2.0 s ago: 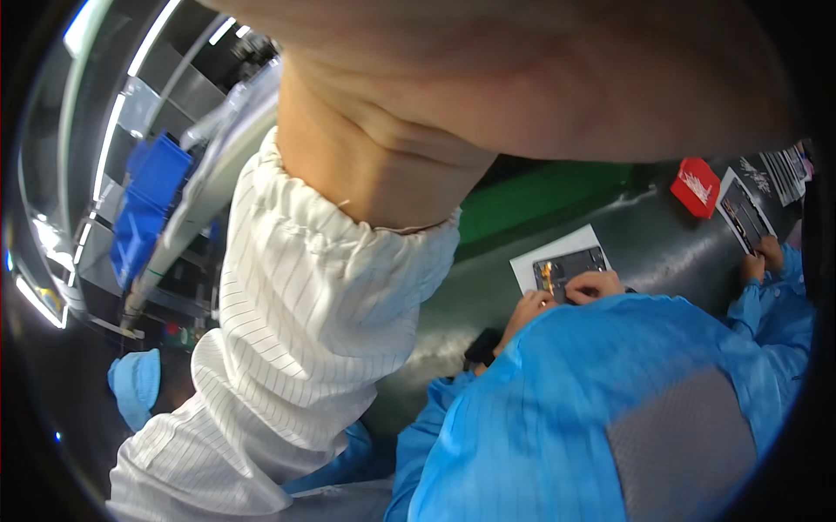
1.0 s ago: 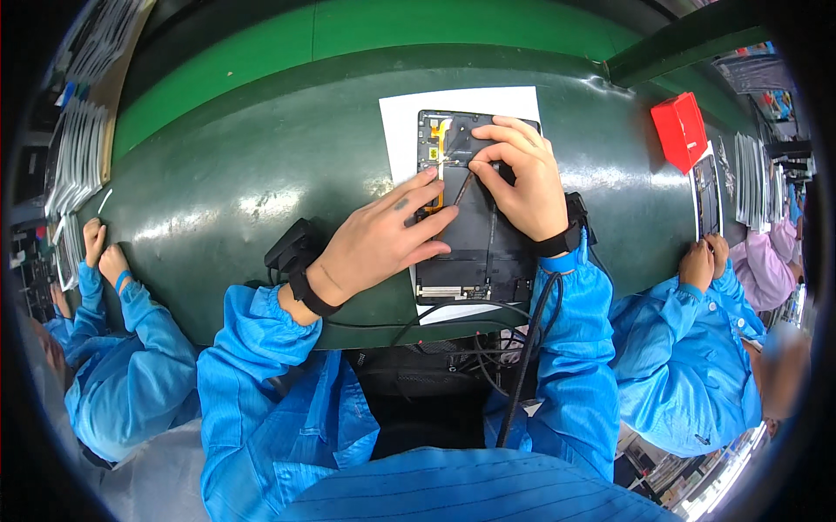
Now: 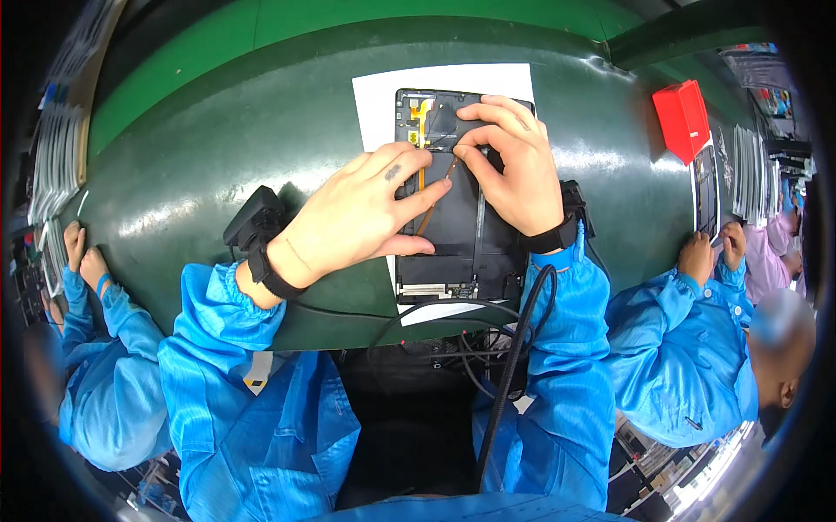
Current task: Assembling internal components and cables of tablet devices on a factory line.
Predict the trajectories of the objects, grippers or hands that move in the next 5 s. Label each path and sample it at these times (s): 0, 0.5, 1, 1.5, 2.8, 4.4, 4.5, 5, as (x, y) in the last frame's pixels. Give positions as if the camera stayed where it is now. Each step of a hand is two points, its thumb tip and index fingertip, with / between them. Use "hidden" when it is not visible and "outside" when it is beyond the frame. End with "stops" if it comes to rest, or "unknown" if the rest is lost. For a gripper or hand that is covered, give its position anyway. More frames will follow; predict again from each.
white adhesive backing strip: (479, 222) (479, 222) (479, 222) (479, 222) (454, 309) (455, 320) (457, 320) (458, 330)
black flex cable: (479, 222) (479, 222) (479, 222) (479, 222) (454, 317) (453, 332) (455, 331) (456, 339)
left hand: (420, 252)/(448, 191) (418, 249)/(455, 165) (434, 237)/(456, 155) (440, 238)/(445, 216) (443, 359)/(456, 344) (440, 379)/(456, 367) stops
right hand: (466, 156)/(470, 151) (468, 152)/(471, 149) (470, 131)/(474, 123) (485, 143)/(492, 120) (468, 346)/(466, 344) (463, 361)/(465, 358) (463, 360)/(466, 359) (467, 366)/(469, 370)

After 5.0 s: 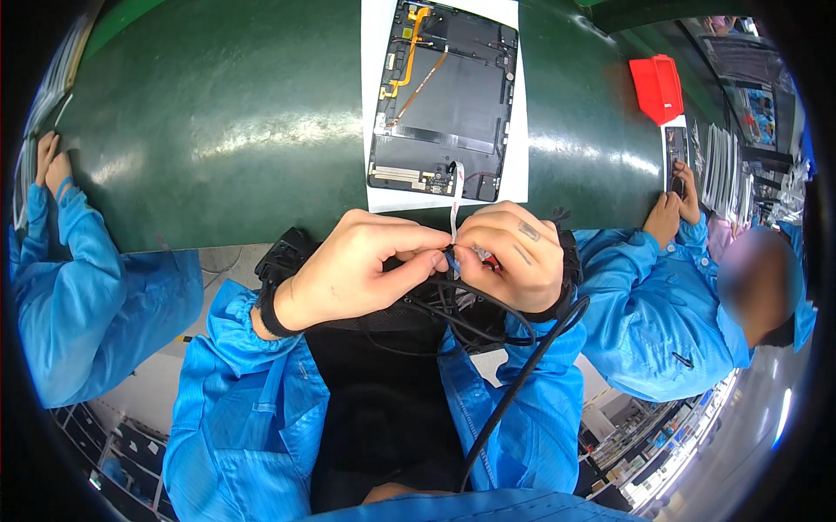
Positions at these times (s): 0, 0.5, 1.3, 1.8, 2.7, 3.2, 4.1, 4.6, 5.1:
black tablet housing: (445, 100) (445, 100) (445, 100) (472, 107) (455, 90) (433, 120) (439, 108) (453, 90) (453, 90)
white adhesive backing strip: (457, 198) (462, 195) (481, 198) (579, 155) hidden hidden hidden hidden hidden
black flex cable: (455, 209) (460, 207) (470, 207) (473, 209) (502, 158) (464, 145) (465, 95) (470, 92) (470, 86)
left hand: (433, 261)/(451, 243) (434, 262)/(450, 248) (431, 255)/(451, 241) (428, 261)/(445, 248) (486, 171)/(484, 176) (416, 218)/(432, 177) (417, 238)/(445, 195) stops
right hand: (462, 250)/(469, 241) (466, 249)/(471, 240) (491, 249)/(507, 174) (598, 181)/(603, 175) (490, 189)/(503, 139) (489, 97)/(489, 85) (470, 87)/(474, 75) (473, 90)/(472, 81) (468, 91)/(470, 84)

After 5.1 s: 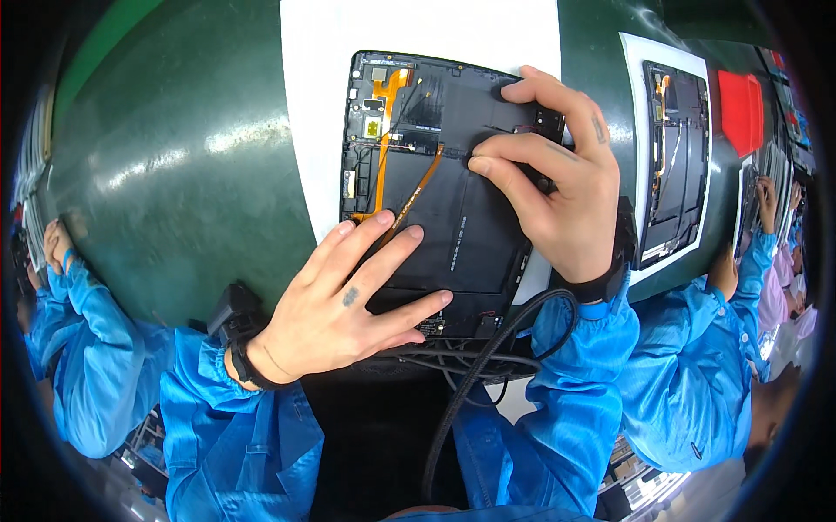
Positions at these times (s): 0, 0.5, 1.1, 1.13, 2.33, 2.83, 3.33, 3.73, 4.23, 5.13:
black tablet housing: (447, 191) (447, 191) (457, 205) (461, 206) (480, 148) (355, 25) (200, 46) (66, 209) stops
white protective sheet: (425, 150) (425, 150) (425, 150) (425, 150) (437, 131) (377, 35) (223, 47) (83, 182) stops
black flex cable: (460, 238) (472, 239) (487, 267) (487, 267) (487, 267) (487, 267) (487, 267) hidden hidden hidden
left hand: (411, 345)/(441, 307) (431, 324)/(456, 269) (408, 206)/(403, 156) (384, 178)/(366, 145) (358, 73)/(350, 74) outside (146, 41)/(147, 28) unknown
right hand: (487, 170)/(492, 158) (495, 169)/(499, 157) (502, 154)/(513, 129) (506, 154)/(516, 128) (618, 12)/outside (582, 21)/(580, 16) (559, 13)/(559, 14) (555, 10)/(554, 9) (523, 34)/(529, 28) (527, 70)/(530, 64)

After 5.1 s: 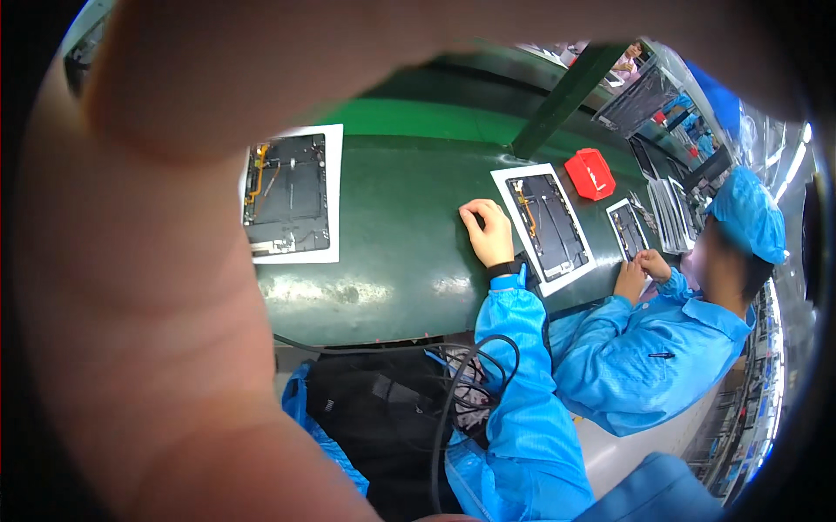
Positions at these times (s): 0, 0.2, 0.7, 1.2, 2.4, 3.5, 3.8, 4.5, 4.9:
black tablet housing: (547, 226) (547, 226) (547, 226) (547, 226) (547, 226) (536, 226) (537, 224) (528, 226) (495, 223)
white protective sheet: (545, 228) (545, 228) (545, 228) (545, 228) (545, 228) (537, 226) (539, 225) (537, 229) (508, 212)
left hand: (273, 267)/(285, 233) (404, 313)/(444, 239) (516, 229)/(595, 116) (479, 253)/(583, 105) (432, 229)/(446, 28) (429, 331)/(434, 316) (429, 339)/(434, 326) (433, 340)/(441, 325) (430, 285)/(410, 250)
right hand: (463, 217)/(464, 215) (470, 214)/(470, 210) (512, 245)/(512, 241) (514, 255)/(515, 255) (510, 253)/(512, 253) (567, 235)/(574, 236) (567, 233)/(577, 231) (555, 232)/(570, 235) (537, 223)/(538, 211)

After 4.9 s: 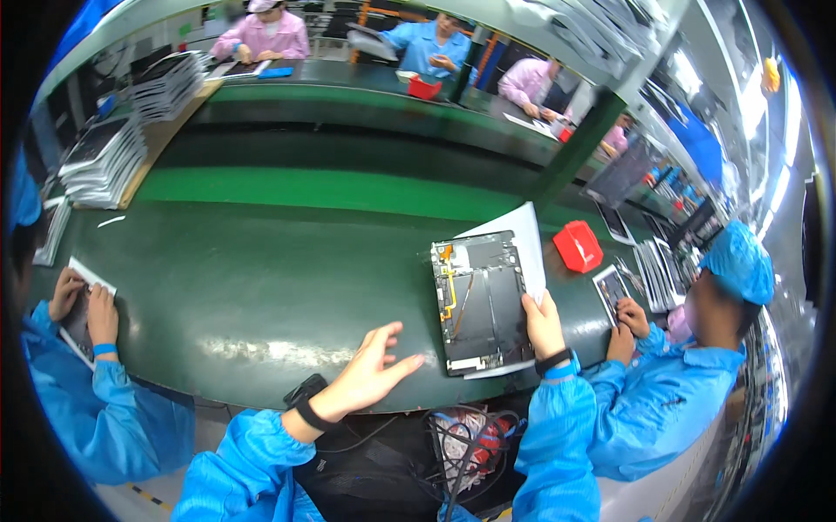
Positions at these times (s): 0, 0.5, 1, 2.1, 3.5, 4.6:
black tablet housing: (482, 303) (374, 329) (352, 335) (372, 342) stops
white protective sheet: (496, 292) (393, 325) (365, 337) (377, 346) stops
left hand: (420, 364)/(399, 329) (332, 327)/(347, 324) (320, 351)/(307, 315) (525, 499)/(563, 454) (528, 496)/(543, 489) (482, 503)/(493, 498)
right hand: (525, 302)/(524, 290) (445, 334)/(422, 327) (515, 364)/(457, 379) (524, 501)/(533, 496) (192, 464)/(218, 438) (447, 463)/(423, 454)

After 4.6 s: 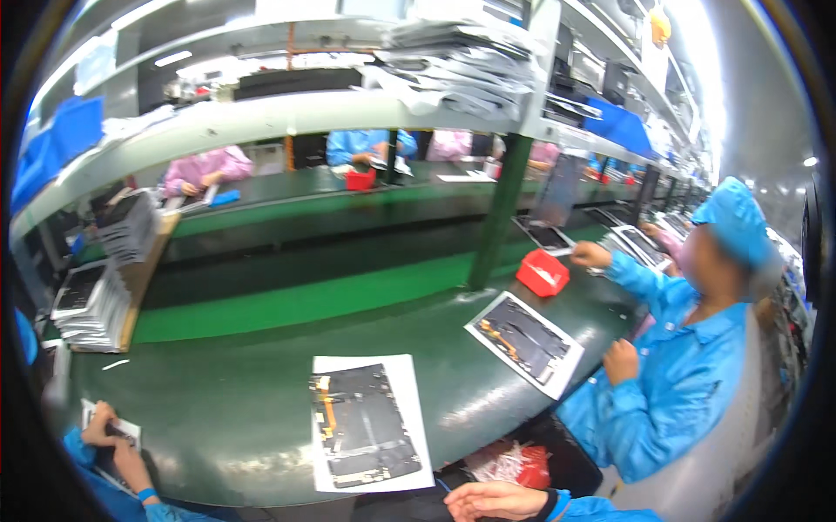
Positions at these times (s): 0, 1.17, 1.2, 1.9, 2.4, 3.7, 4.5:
left hand: outside outside/(440, 521) outside outside outside/(438, 521) outside/(447, 515) (371, 498)/(357, 487)
right hand: (466, 509)/(444, 506) outside outside outside (684, 437)/(666, 435) (446, 446)/(441, 441) (434, 443)/(432, 428)

